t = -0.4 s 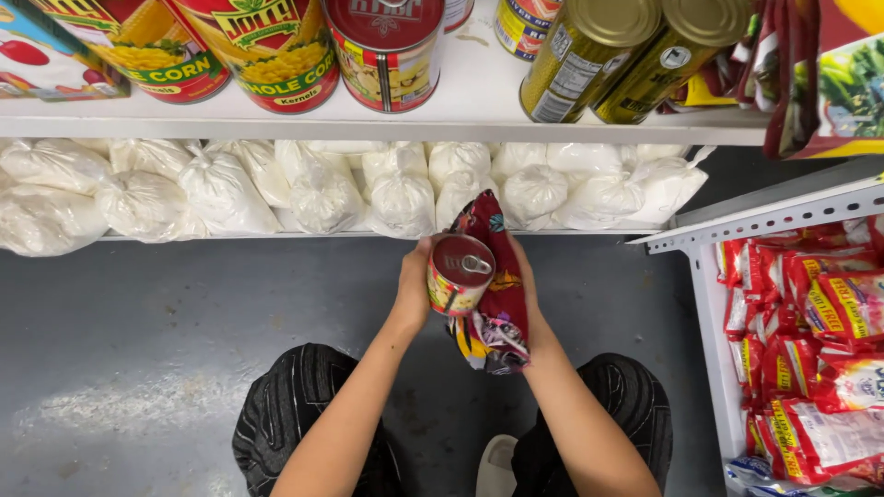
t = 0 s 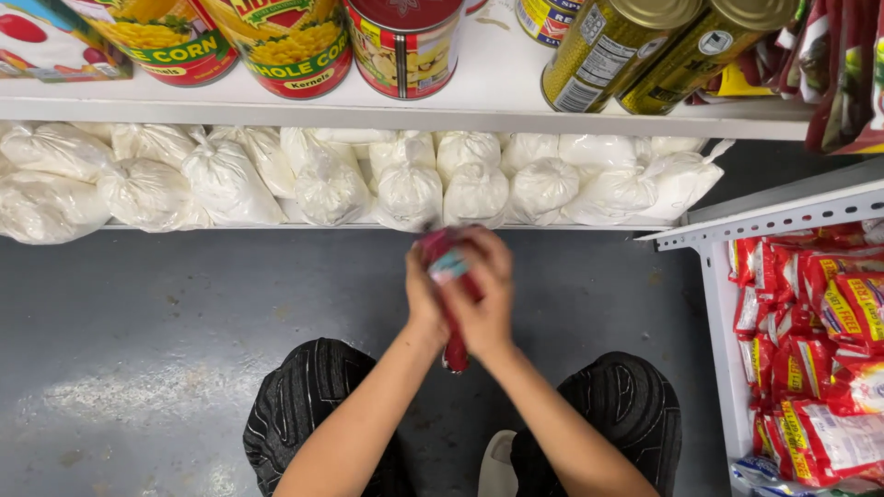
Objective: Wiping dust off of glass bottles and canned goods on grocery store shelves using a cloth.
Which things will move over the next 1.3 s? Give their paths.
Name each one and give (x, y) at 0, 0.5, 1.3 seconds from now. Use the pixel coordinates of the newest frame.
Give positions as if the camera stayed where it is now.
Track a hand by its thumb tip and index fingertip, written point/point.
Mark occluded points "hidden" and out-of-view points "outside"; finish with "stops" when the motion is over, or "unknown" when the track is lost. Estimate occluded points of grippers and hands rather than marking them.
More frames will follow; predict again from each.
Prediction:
right hand: (462, 261)/(458, 237) (464, 260)/(467, 240) (471, 250)/(478, 239)

